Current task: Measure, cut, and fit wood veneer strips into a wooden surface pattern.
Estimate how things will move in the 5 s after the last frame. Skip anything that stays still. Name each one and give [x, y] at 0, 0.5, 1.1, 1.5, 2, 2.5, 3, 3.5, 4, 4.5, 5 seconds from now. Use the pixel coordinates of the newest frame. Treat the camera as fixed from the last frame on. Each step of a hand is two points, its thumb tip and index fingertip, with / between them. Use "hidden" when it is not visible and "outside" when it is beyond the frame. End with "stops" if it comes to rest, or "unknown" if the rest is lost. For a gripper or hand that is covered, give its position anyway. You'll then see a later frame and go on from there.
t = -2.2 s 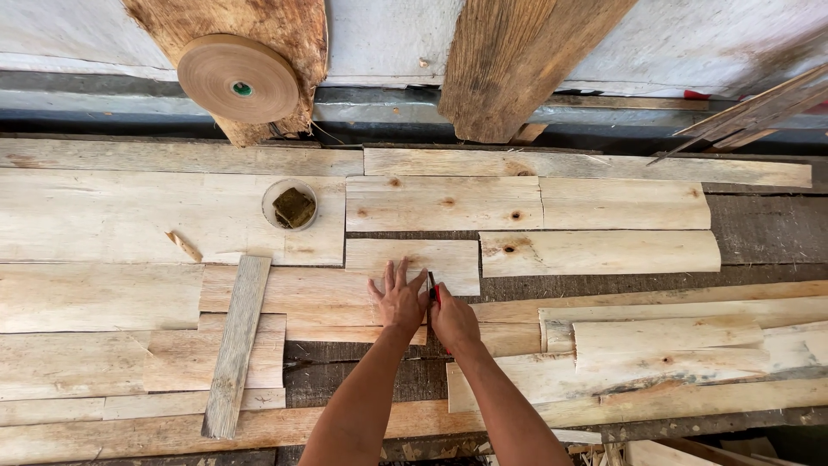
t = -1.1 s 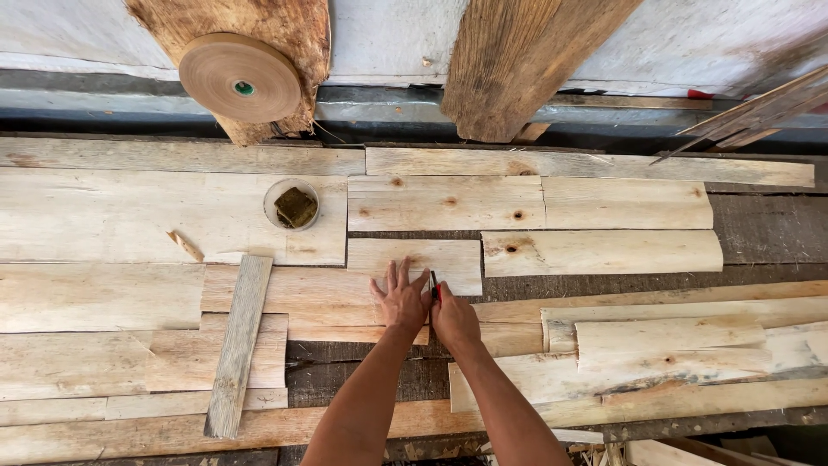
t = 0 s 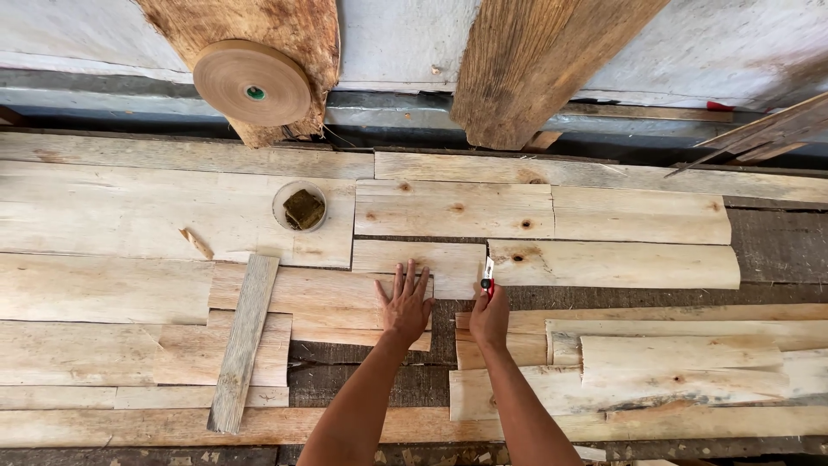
red utility knife: [488, 282] [486, 284] [467, 289] [450, 294] [439, 296] [443, 295] [443, 297] [446, 295] [447, 297] [445, 297] [483, 298]
wide pinkish veneer sheet: [323, 303] [322, 303] [323, 301] [327, 298] [326, 298] [327, 296] [330, 296] [330, 295] [330, 293] [329, 294] [340, 298]
left hand: [433, 297]/[427, 267] [433, 298]/[424, 264] [442, 335]/[425, 278] [433, 346]/[432, 296] [426, 340]/[426, 297] [424, 337]/[407, 287] [418, 339]/[403, 286] [416, 340]/[401, 286] [412, 338]/[398, 284] [407, 341]/[381, 286] [414, 313]/[389, 286]
right hand: [484, 290]/[487, 288] [483, 287]/[483, 287] [463, 297]/[467, 293] [446, 301]/[450, 298] [438, 302]/[444, 294] [441, 301]/[446, 300] [430, 304]/[447, 301] [433, 303]/[446, 297] [435, 304]/[447, 299] [434, 304]/[446, 299] [467, 299]/[477, 299]

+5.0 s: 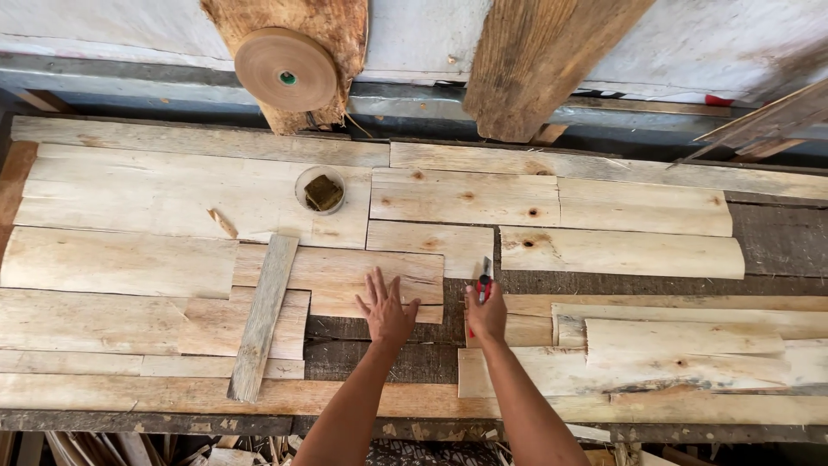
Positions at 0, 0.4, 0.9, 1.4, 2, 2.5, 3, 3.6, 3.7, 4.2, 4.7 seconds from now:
red utility knife: [484, 285] [533, 278] [535, 269] [538, 271] [501, 273] [397, 288] [375, 289] [356, 299] stops
narrow grey veneer strip: [263, 317] [263, 317] [263, 317] [263, 317] [263, 317] [263, 317] [276, 306] [279, 325] [288, 325] [408, 329] [368, 307]
left hand: [417, 299]/[393, 273] [470, 298]/[460, 266] [476, 291]/[473, 262] [478, 277]/[470, 250] [462, 286]/[455, 265] [354, 295]/[343, 285] [285, 313]/[260, 290] [277, 298]/[274, 302] [288, 301]/[288, 304] [333, 305]/[332, 299] [305, 282]/[306, 279]
right hand: [468, 287]/[478, 288] [522, 284]/[544, 265] [525, 279]/[541, 258] [526, 282]/[541, 261] [499, 281]/[499, 274] [403, 284]/[409, 277] [389, 284]/[398, 279] [329, 324]/[332, 317] [317, 326]/[324, 312] [427, 317]/[433, 306] [377, 262]/[382, 255]

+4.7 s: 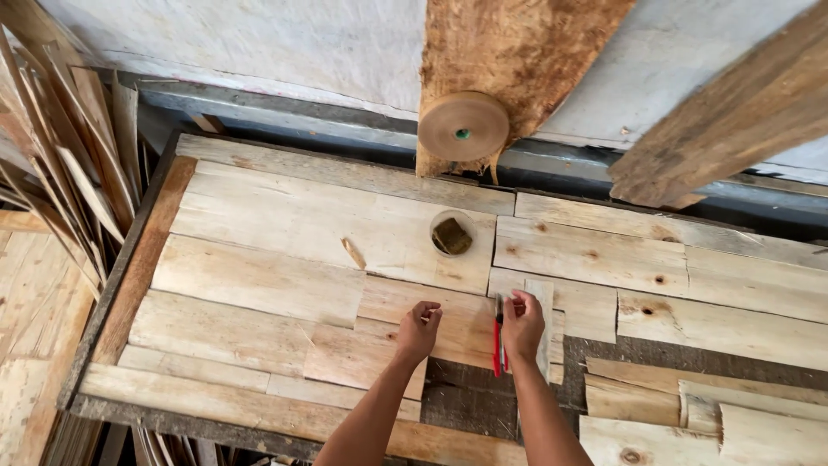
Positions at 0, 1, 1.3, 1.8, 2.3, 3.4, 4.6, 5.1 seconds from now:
long strip of paper tape: hidden hidden hidden [452, 247] [439, 285] [424, 290] [422, 296] [419, 285]
left hand: [439, 309]/[437, 305] [418, 253]/[418, 253] [422, 249]/[422, 249] [410, 223]/[412, 220] [420, 299]/[420, 313] [422, 222]/[404, 223] [418, 227]/[419, 228] [392, 256]/[398, 248]
right hand: [510, 298]/[514, 292] [483, 210]/[481, 200] [494, 186]/[499, 172] [405, 301]/[403, 310] [445, 238]/[441, 234] [450, 232]/[456, 234] [427, 222]/[428, 233] [459, 231]/[467, 221]

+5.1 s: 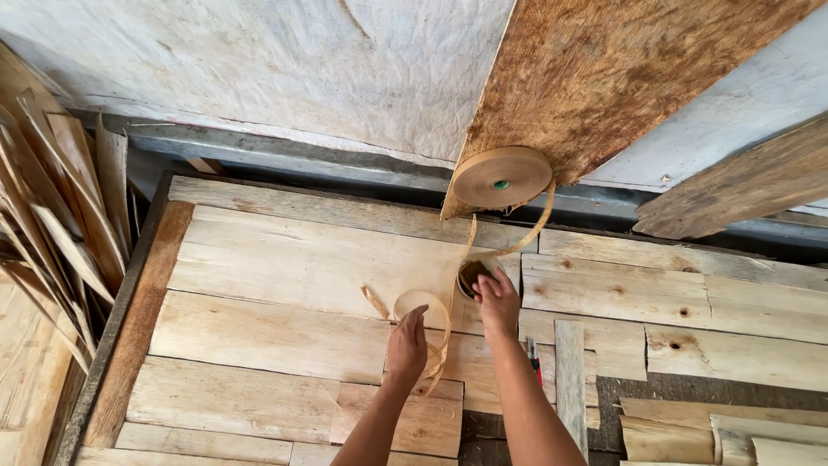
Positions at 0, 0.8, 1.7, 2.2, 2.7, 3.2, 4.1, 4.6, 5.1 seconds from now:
red utility knife: [534, 364] [534, 364] [534, 364] [534, 364] [534, 364] [542, 366] [362, 344] [312, 344] [287, 361]
clear plastic cup with sponge: [476, 278] [454, 319] [446, 380] [457, 386] [462, 390] [455, 379] [334, 355] [301, 327] [284, 324]
long strip of paper tape: [444, 339] [489, 352] stops
left hand: [420, 316]/[425, 306] [402, 356]/[404, 340] [413, 390]/[414, 392] [437, 383]/[428, 380] [438, 381]/[434, 381] [430, 372]/[429, 375] [326, 349]/[327, 346] [288, 351]/[299, 358] [272, 352]/[275, 359]
right hand: [483, 279]/[489, 266] [465, 338]/[471, 331] [459, 387]/[461, 377] [465, 385]/[468, 371] [502, 368]/[505, 363] [529, 364]/[551, 345] [374, 343]/[384, 344] [351, 329]/[356, 338] [342, 338]/[355, 336]

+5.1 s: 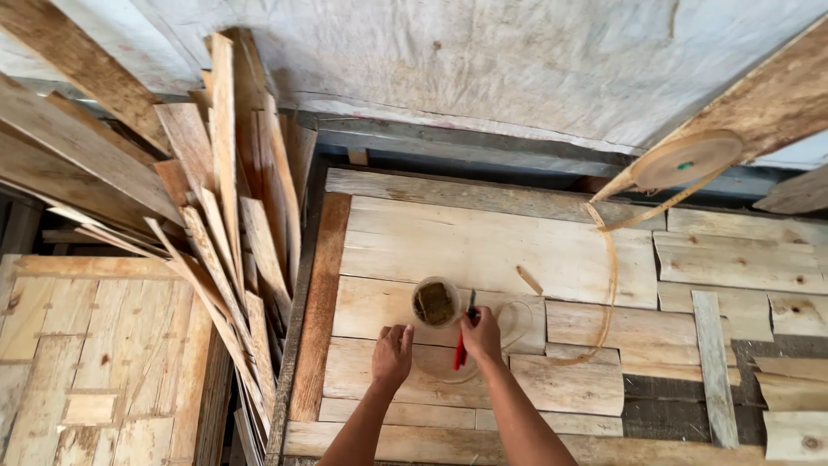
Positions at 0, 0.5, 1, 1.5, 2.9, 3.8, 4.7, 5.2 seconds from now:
short piece of paper tape: [529, 280] [529, 280] [519, 265] [515, 263] [431, 290] [442, 284] [424, 303] [390, 294]
left hand: [410, 325]/[407, 333] [411, 328]/[406, 330] [404, 328]/[401, 328] [406, 328]/[401, 324] [423, 306]/[421, 300] [427, 296]/[424, 293] [420, 318]/[420, 304] [391, 310]/[391, 296]
right hand: [463, 311]/[472, 309] [498, 281]/[508, 273] [513, 269]/[515, 269] [507, 263]/[510, 261] [430, 296]/[442, 282] [430, 292]/[450, 282] [433, 289]/[456, 285] [412, 284]/[413, 294]

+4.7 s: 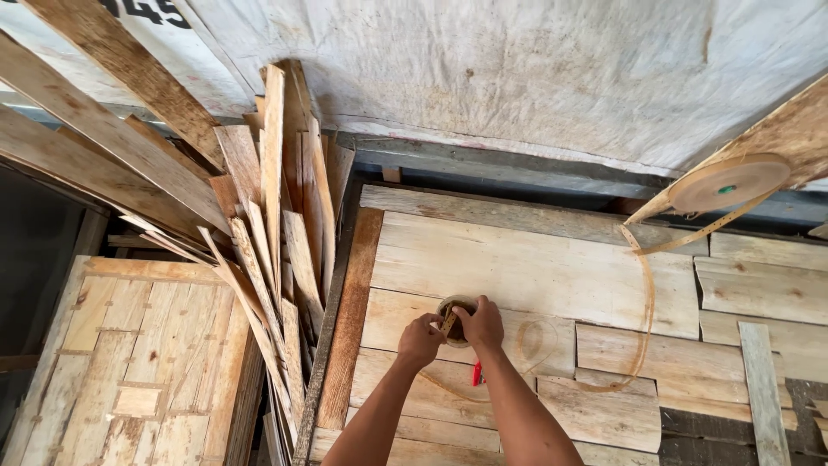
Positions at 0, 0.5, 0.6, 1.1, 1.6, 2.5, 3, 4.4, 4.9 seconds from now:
short piece of paper tape: [446, 320] [421, 305] [417, 307] [401, 309] [387, 304] [388, 255] [380, 233] [382, 223] [381, 221]
left hand: [441, 335]/[440, 321] [413, 325]/[413, 311] [411, 327]/[409, 312] [394, 328]/[393, 314] [381, 321]/[379, 308] [369, 280]/[362, 262] [370, 263]/[361, 242] [371, 256]/[359, 233] [370, 255]/[360, 231]
right hand: [454, 306]/[477, 303] [434, 300]/[434, 310] [429, 300]/[428, 304] [411, 297]/[413, 296] [394, 294]/[394, 297] [386, 258]/[389, 260] [378, 236]/[382, 235] [383, 218]/[384, 218] [381, 217]/[383, 218]

